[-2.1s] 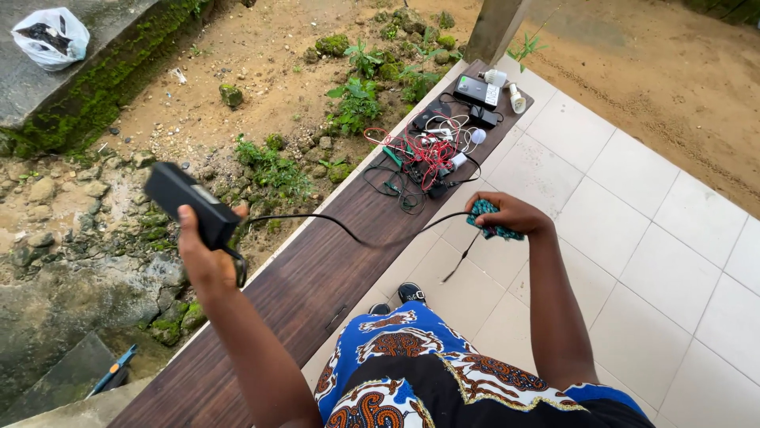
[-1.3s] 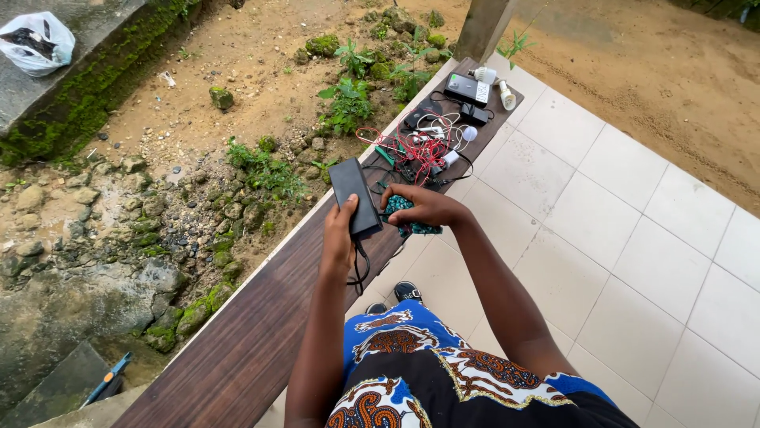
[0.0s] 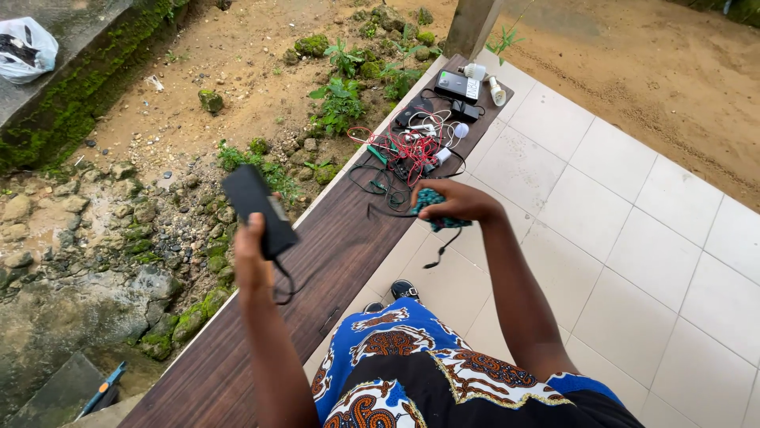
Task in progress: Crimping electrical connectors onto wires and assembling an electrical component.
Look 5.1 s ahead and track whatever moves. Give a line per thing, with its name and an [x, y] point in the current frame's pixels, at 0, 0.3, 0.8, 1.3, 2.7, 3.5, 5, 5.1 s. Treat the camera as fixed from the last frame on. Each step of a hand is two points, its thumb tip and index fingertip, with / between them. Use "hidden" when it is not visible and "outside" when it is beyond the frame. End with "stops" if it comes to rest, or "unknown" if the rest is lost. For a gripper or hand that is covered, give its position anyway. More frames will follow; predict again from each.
black power adapter with cable: [259, 210] [358, 206] [261, 184] [210, 193] [216, 262] [280, 218] [370, 203] [373, 209]
teal patterned cloth: [437, 210] [412, 211] [446, 216] [453, 230] [373, 263] [345, 247] stops
left hand: [261, 214]/[267, 205] [354, 213]/[364, 206] [249, 192]/[268, 185] [196, 201]/[227, 200] [207, 275]/[238, 268] [276, 223]/[288, 217] [379, 207]/[369, 204] [373, 204]/[359, 195]
right hand: [419, 218]/[417, 206] [393, 217]/[390, 208] [433, 221]/[428, 216] [451, 217]/[423, 220] [372, 249]/[374, 248] [311, 232]/[309, 213] [419, 262]/[407, 261] [424, 262]/[411, 263]

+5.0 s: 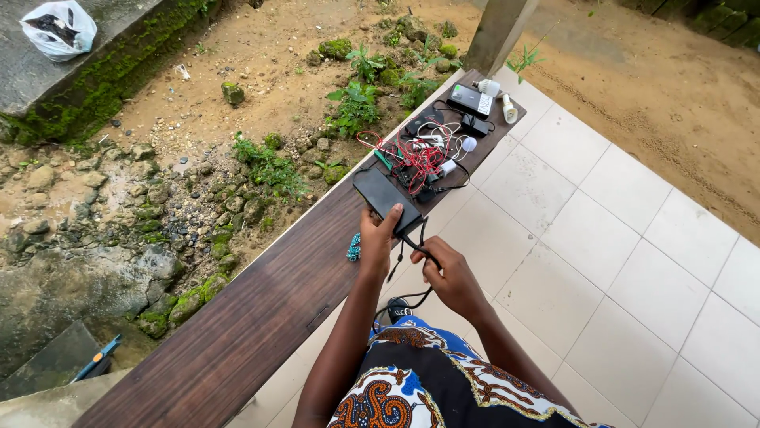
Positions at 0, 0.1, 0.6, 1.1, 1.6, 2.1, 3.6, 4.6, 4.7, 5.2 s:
black power adapter with cable: [387, 201] [389, 207] [416, 212] [408, 219] [424, 231] [417, 232] [415, 238] [425, 264] [424, 263] [416, 252]
left hand: [395, 206]/[385, 203] [390, 202]/[376, 193] [429, 246]/[407, 203] [412, 226]/[405, 222] [416, 217]/[412, 218] [412, 220]/[415, 215] [417, 240]/[409, 218] [426, 271]/[432, 247] [427, 272]/[431, 244] [426, 258]/[400, 229]
right hand: [430, 261]/[418, 259] [435, 261]/[422, 262] [445, 223]/[433, 230] [440, 230]/[438, 225] [436, 255]/[439, 255] [439, 273]/[446, 288] [436, 248]/[437, 261] [441, 242]/[436, 239] [440, 237]/[437, 230] [417, 221]/[420, 216]

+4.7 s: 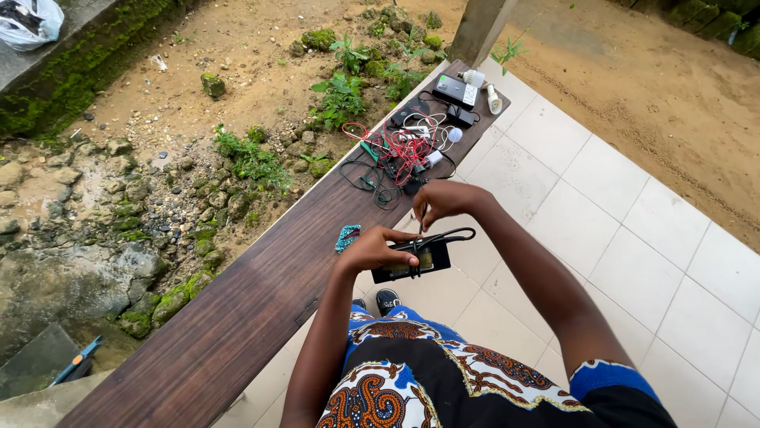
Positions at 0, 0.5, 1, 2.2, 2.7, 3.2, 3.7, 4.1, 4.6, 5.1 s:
black power adapter with cable: [412, 258] [404, 246] [394, 239] [416, 258] [407, 252] [393, 234] [395, 223] [409, 235] [416, 268] [409, 246]
left hand: [415, 267]/[419, 238] [414, 252]/[388, 224] [406, 248]/[389, 222] [409, 253]/[411, 245] [412, 259]/[397, 240] [399, 231]/[393, 206] [384, 215]/[390, 199] [398, 223]/[403, 220] [416, 262]/[422, 248] [410, 247]/[410, 224]
right hand: [427, 232]/[425, 224] [404, 215]/[408, 211] [399, 213]/[403, 210] [422, 252]/[418, 253] [423, 220]/[427, 215] [408, 222]/[421, 221] [423, 242]/[429, 254] [424, 255]/[424, 264] [440, 254]/[435, 249] [429, 214]/[430, 213]

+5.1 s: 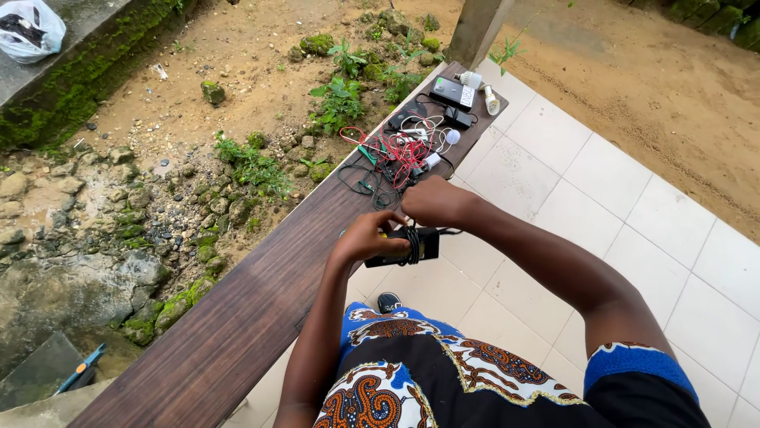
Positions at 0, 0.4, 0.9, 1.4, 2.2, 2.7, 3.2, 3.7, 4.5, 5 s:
black power adapter with cable: [405, 246] [397, 223] [409, 231] [415, 235] [423, 277] [412, 253] [403, 231] [412, 236] [406, 243] [420, 261]
left hand: [406, 247]/[406, 225] [403, 224]/[400, 199] [404, 226]/[406, 208] [405, 228]/[410, 209] [424, 276]/[430, 245] [411, 255]/[401, 234] [395, 234]/[391, 217] [398, 228]/[400, 226] [382, 225]/[386, 240] [404, 230]/[406, 240]
right hand: [425, 214]/[426, 213] [411, 210]/[421, 206] [429, 231]/[436, 246] [438, 242]/[444, 261] [441, 229]/[436, 227] [407, 219]/[408, 214] [410, 253]/[414, 247] [420, 250]/[422, 260] [411, 274]/[411, 287] [411, 247]/[409, 243]

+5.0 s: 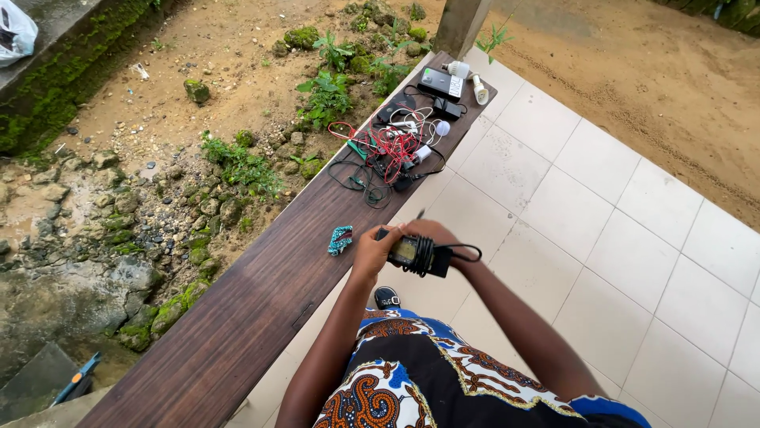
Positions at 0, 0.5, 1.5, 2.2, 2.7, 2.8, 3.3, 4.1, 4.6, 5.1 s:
black power adapter with cable: [416, 254] [412, 259] [394, 224] [404, 223] [401, 209] [399, 207] [397, 208] [405, 214] [408, 214] [413, 214]
left hand: [399, 224]/[401, 234] [407, 230]/[398, 238] [367, 211]/[371, 220] [379, 217]/[381, 226] [374, 219]/[385, 204] [375, 219]/[385, 204] [369, 215]/[383, 199] [383, 217]/[388, 196] [391, 221]/[391, 198] [392, 220]/[398, 203]
right hand: [406, 241]/[404, 237] [421, 228]/[423, 219] [406, 256]/[395, 260] [412, 263]/[402, 253] [426, 234]/[416, 234] [423, 228]/[415, 229] [418, 231]/[408, 242] [411, 232]/[417, 221] [413, 217]/[422, 216] [419, 208]/[429, 193]

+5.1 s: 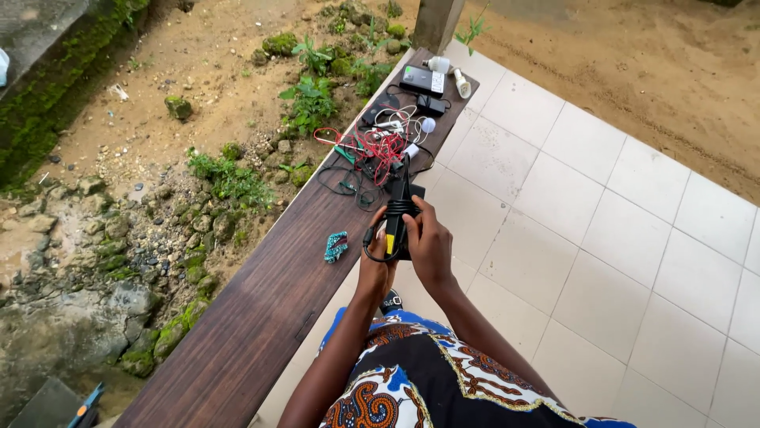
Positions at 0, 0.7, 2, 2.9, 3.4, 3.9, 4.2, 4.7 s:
black power adapter with cable: [401, 221] [396, 225] [397, 224] [388, 223] stops
left hand: [380, 229]/[385, 210] [376, 233]/[381, 214] [378, 233]/[382, 215] [389, 234]/[380, 215] [384, 227]/[374, 214] [379, 225]/[368, 216] stops
right hand: [407, 215]/[415, 199] [394, 216]/[408, 205] [410, 223]/[410, 212] [398, 223]/[399, 216] [397, 224]/[400, 221] [390, 229]/[391, 224] [387, 232]/[390, 224] [387, 232]/[389, 216]

